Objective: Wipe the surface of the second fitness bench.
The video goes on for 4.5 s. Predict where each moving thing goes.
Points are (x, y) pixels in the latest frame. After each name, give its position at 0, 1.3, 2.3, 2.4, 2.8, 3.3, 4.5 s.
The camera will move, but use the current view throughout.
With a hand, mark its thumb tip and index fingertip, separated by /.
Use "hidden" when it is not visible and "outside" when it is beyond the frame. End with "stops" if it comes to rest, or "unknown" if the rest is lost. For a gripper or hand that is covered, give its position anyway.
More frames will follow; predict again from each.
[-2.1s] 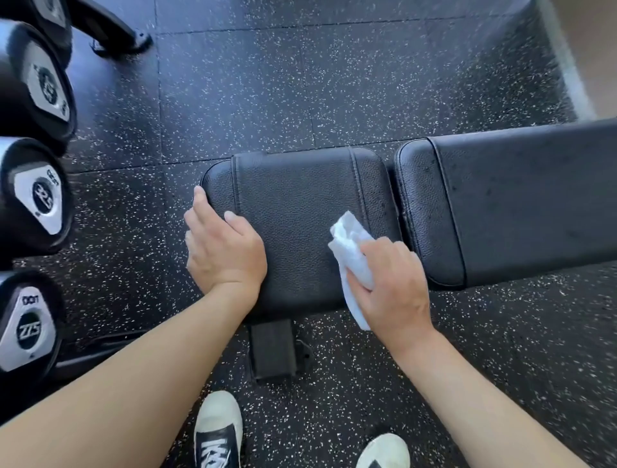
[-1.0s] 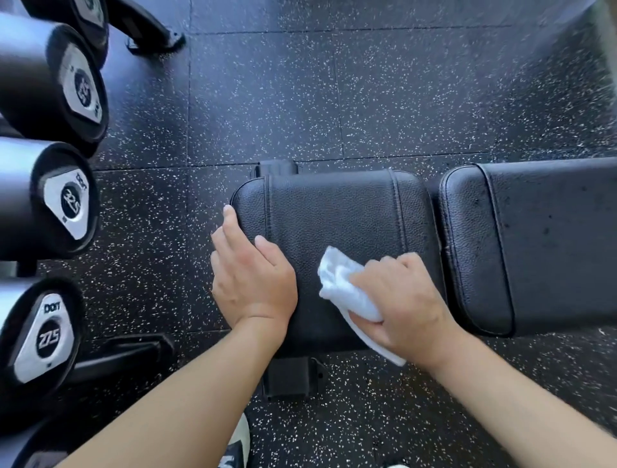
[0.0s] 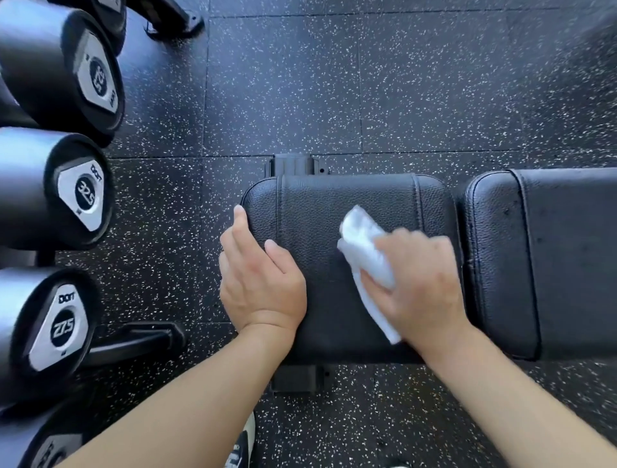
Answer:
white cleaning cloth: (368, 259) (243, 212) (397, 311) (411, 321) (420, 212) (422, 231) (422, 209)
left hand: (271, 241)/(238, 209) (239, 284)/(234, 249) (343, 222)/(346, 173) (362, 221)/(364, 176) (361, 223)/(360, 179) stops
right hand: (363, 254)/(379, 252) (251, 220)/(263, 215) (392, 313)/(410, 316) (410, 328)/(425, 330) (421, 209)/(436, 211) (421, 234)/(433, 231) (422, 213)/(435, 208)

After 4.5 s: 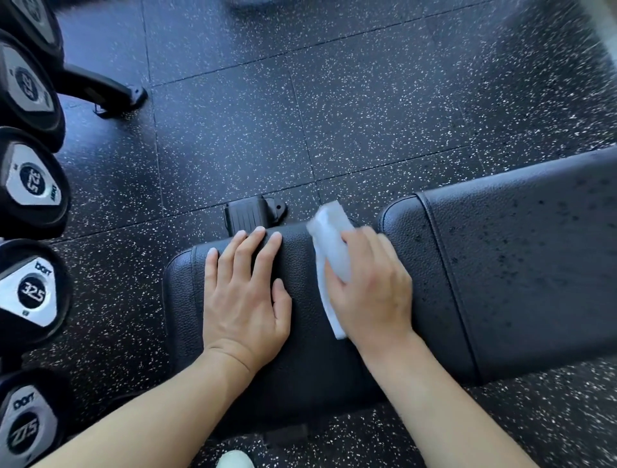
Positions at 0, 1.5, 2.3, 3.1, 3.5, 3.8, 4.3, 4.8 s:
white cleaning cloth: (334, 251) (294, 206) (295, 207) (246, 219) (151, 260) (149, 352) (156, 452) (133, 335)
left hand: (278, 281)/(272, 236) (231, 277)/(216, 240) (230, 279)/(214, 243) (227, 279)/(215, 255) (234, 379)/(217, 331) (250, 402)/(227, 353) (283, 444)/(253, 392) (269, 440)/(254, 390)
right hand: (334, 255)/(346, 248) (283, 211)/(307, 207) (290, 211)/(310, 210) (231, 220)/(259, 223) (142, 267)/(169, 260) (159, 363)/(166, 338) (160, 447)/(165, 429) (135, 345)/(150, 325)

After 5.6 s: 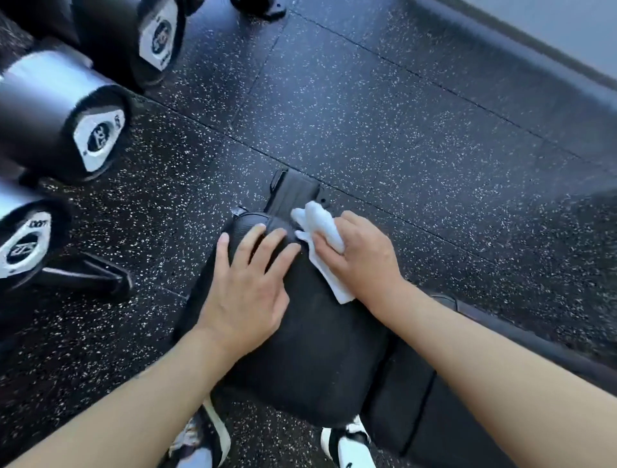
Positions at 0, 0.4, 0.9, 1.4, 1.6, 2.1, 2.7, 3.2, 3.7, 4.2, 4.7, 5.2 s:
white cleaning cloth: (324, 234) (343, 237) (276, 326) (345, 324) (340, 330) (351, 392) (304, 430) (209, 399) (285, 382) (360, 312) (333, 332) (347, 279)
left hand: (276, 285)/(288, 245) (275, 284)/(303, 237) (269, 276)/(300, 240) (264, 313)/(319, 290) (271, 321)/(319, 293) (273, 321)/(318, 293) (273, 323)/(317, 300) (275, 321)/(319, 297) (277, 317)/(316, 295) (274, 320)/(315, 291) stops
right hand: (316, 234)/(339, 247) (338, 239)/(358, 253) (285, 328)/(292, 325) (346, 324)/(356, 321) (339, 330)/(355, 327) (359, 391)/(364, 394) (308, 420)/(311, 435) (208, 385)/(214, 394) (275, 387)/(288, 397) (359, 320)/(373, 325) (336, 344)/(349, 337) (342, 294)/(362, 286)

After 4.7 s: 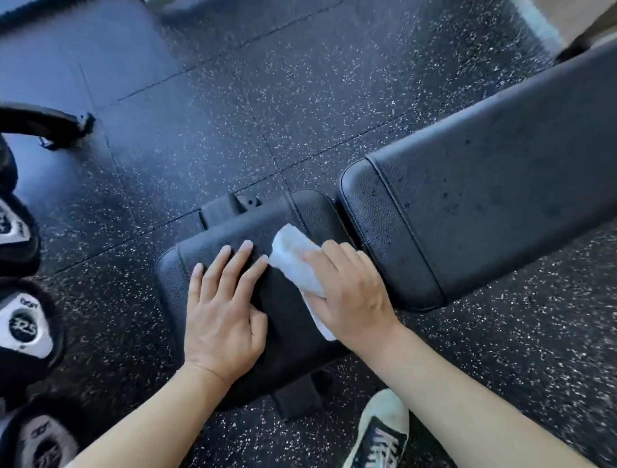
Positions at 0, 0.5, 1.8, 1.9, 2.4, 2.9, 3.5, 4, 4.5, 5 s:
white cleaning cloth: (300, 270) (274, 226) (355, 160) (350, 156) (368, 209) (373, 227) (335, 182) (398, 154) (413, 284) (349, 162)
left hand: (251, 310)/(258, 259) (251, 309)/(259, 259) (341, 222)/(324, 196) (337, 221)/(319, 196) (339, 224)/(326, 203) stops
right hand: (312, 277)/(314, 261) (282, 239)/(289, 219) (358, 167)/(371, 155) (351, 162)/(367, 154) (374, 209)/(375, 195) (384, 234)/(379, 215) (346, 193)/(350, 181) (403, 153)/(411, 149) (428, 283)/(417, 262) (358, 166)/(361, 158)

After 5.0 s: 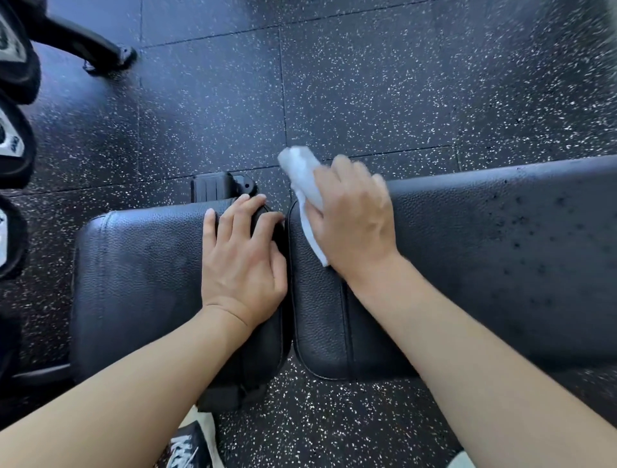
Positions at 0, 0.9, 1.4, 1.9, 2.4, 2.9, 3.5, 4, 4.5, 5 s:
white cleaning cloth: (306, 186) (328, 268) (424, 302) (497, 190) outside (464, 178) (419, 187) (520, 245) outside (428, 290)
left hand: (271, 249)/(273, 221) (274, 245)/(274, 215) (394, 233)/(391, 191) (407, 224)/(392, 184) (404, 225)/(386, 185) (400, 225)/(385, 185) (402, 223)/(386, 188) (405, 223)/(390, 185) (408, 224)/(391, 185) (395, 221)/(389, 184)
right hand: (313, 194)/(322, 185) (341, 274)/(350, 260) (435, 316)/(439, 294) (511, 203)/(515, 193) outside (475, 189)/(493, 187) (427, 207)/(442, 200) (530, 254)/(538, 244) outside (449, 307)/(448, 290)

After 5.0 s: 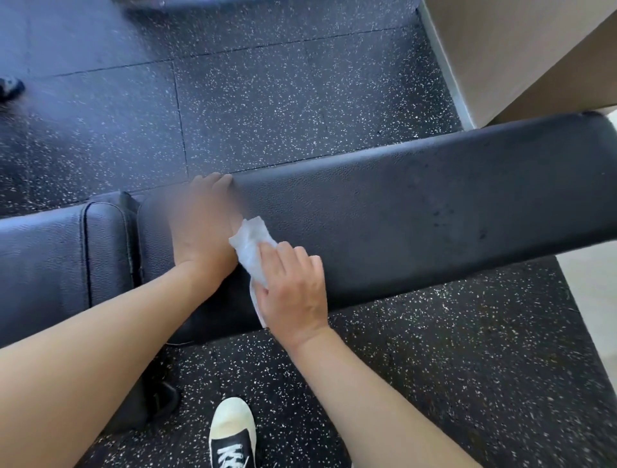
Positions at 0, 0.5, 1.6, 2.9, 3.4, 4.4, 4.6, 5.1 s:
white cleaning cloth: (253, 256) (385, 204) (433, 211) (372, 121) (451, 189) (447, 155) (457, 139) (475, 122)
left hand: (229, 206)/(223, 178) (240, 218)/(249, 177) (378, 161)/(366, 149) (376, 163)/(366, 153) (376, 161)/(368, 147) stops
right hand: (270, 266)/(270, 254) (387, 222)/(397, 211) (453, 216)/(449, 203) (382, 132)/(386, 126) (453, 204)/(461, 193) (454, 146)/(470, 155) (451, 133)/(465, 148) (477, 115)/(492, 128)

